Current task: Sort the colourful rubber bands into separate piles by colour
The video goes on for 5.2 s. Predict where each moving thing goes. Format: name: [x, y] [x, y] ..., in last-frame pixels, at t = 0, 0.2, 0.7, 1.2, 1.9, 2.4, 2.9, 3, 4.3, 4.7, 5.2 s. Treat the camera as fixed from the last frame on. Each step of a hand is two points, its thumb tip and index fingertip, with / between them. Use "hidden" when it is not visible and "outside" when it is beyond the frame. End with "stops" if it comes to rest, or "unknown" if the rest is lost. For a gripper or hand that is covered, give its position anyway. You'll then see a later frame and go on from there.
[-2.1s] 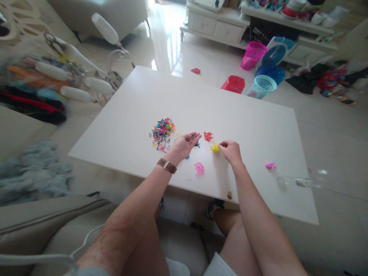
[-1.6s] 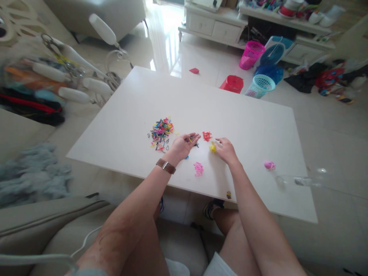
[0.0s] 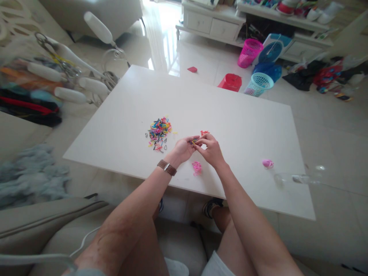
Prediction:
yellow rubber band: [195, 144] [197, 142] [221, 148] hidden hidden hidden hidden hidden hidden hidden hidden
yellow rubber band: hidden hidden hidden hidden [201, 141] [222, 141] hidden hidden hidden hidden hidden
left hand: [194, 139]/[200, 135] [194, 139]/[200, 135] [191, 137]/[196, 132] [193, 137]/[199, 134] [198, 141]/[205, 137] [196, 141]/[201, 136] [195, 138]/[201, 135] [196, 138]/[202, 136] [201, 138]/[202, 136] [200, 139]/[200, 136] [189, 140]/[187, 137]
right hand: [195, 145]/[195, 146] [199, 143]/[198, 145] [224, 147]/[223, 147] [215, 138]/[214, 139] [204, 142]/[202, 143] [225, 141]/[223, 142] [221, 143]/[220, 144] [218, 140]/[217, 142] [203, 136]/[203, 139] [204, 136]/[205, 134] [208, 135]/[208, 137]

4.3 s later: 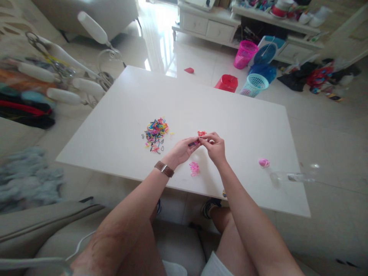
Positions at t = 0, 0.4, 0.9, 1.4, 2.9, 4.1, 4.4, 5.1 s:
small bunch of mixed rubber bands: [193, 144] hidden hidden hidden [183, 140] hidden hidden hidden
left hand: [197, 138]/[199, 137] [196, 139]/[197, 136] [186, 141]/[184, 137] [185, 143]/[183, 142] [184, 137]/[189, 133] [180, 142]/[177, 137] [181, 151]/[180, 149] [178, 154]/[180, 153]
right hand: [199, 137]/[200, 139] [200, 136]/[201, 135] [204, 136]/[205, 138] [208, 135]/[207, 138] [198, 165]/[195, 167] [191, 154]/[188, 155] [187, 159]/[186, 162] [189, 156]/[186, 156]

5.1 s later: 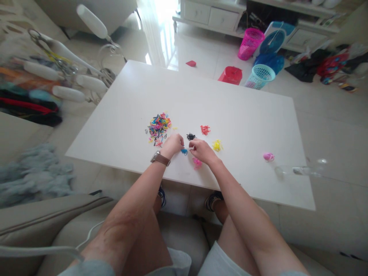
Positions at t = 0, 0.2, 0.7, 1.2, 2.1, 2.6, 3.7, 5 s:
left hand: [181, 149]/[183, 148] [182, 149]/[183, 148] [181, 146]/[185, 148] [167, 136]/[171, 128] [163, 138]/[167, 139] [179, 134]/[181, 132] [166, 133]/[169, 130] [164, 137]/[164, 135]
right hand: [192, 150]/[189, 150] [194, 150]/[191, 151] [194, 149]/[192, 151] [202, 147]/[192, 146] [204, 141]/[199, 142] stops

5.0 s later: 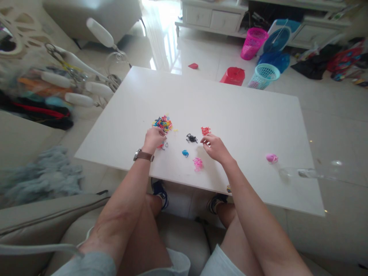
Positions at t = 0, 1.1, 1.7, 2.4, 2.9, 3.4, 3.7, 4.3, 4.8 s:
black rubber band: hidden hidden hidden hidden hidden hidden hidden [165, 148] [175, 143]
left hand: [165, 139]/[165, 137] [196, 139]/[193, 141] [187, 137]/[186, 137] [180, 131]/[181, 134] [155, 136]/[156, 134] unknown
right hand: [205, 144]/[200, 145] [195, 141]/[196, 141] [199, 140]/[199, 142] [200, 140]/[200, 142] [200, 141]/[203, 142] [206, 141]/[208, 143] [206, 141]/[208, 143] [206, 141]/[206, 144] [205, 142]/[204, 145]

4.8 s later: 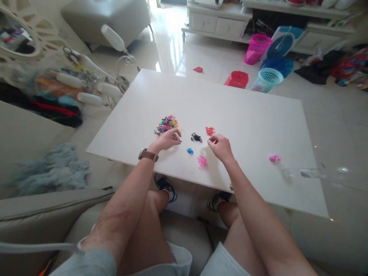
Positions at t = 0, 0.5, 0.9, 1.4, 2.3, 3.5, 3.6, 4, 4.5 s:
black rubber band: [181, 141] [197, 141] [202, 141] [192, 134] hidden hidden hidden hidden hidden
left hand: [180, 144]/[180, 139] [201, 145]/[201, 137] [203, 142]/[200, 137] [189, 136]/[190, 134] [181, 134]/[184, 132] [190, 135]/[192, 131] [187, 134]/[188, 131] [162, 138]/[162, 137] [163, 139]/[162, 138]
right hand: [209, 141]/[208, 143] [198, 144]/[197, 142] [201, 140]/[202, 141] [208, 135]/[208, 138] [207, 138]/[207, 140] [206, 140]/[205, 142] stops

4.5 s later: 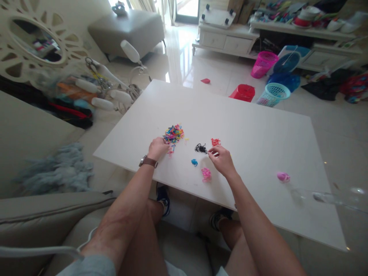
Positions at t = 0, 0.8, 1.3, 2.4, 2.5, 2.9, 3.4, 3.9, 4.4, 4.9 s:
handful of colourful rubber bands: hidden [163, 138] [158, 139] [172, 138] [180, 140] [195, 148] [195, 147] [182, 140] [183, 140] [191, 142]
black rubber band: hidden hidden hidden hidden hidden hidden [198, 149] [208, 149] [203, 148] hidden
left hand: [168, 147]/[167, 146] [164, 138]/[164, 137] [160, 136]/[157, 135] [171, 131]/[179, 125] [179, 132]/[188, 127] [194, 136]/[207, 135] [194, 137]/[206, 134] [178, 131]/[187, 124] [179, 131]/[188, 124] [184, 132]/[197, 126]
right hand: [209, 153]/[208, 155] [209, 153]/[208, 155] [209, 154]/[207, 156] [207, 151]/[206, 154] [206, 150]/[205, 151] [200, 150]/[198, 148] [200, 149]/[199, 150] [210, 148]/[210, 151] [205, 147]/[204, 149] [196, 148]/[195, 147]

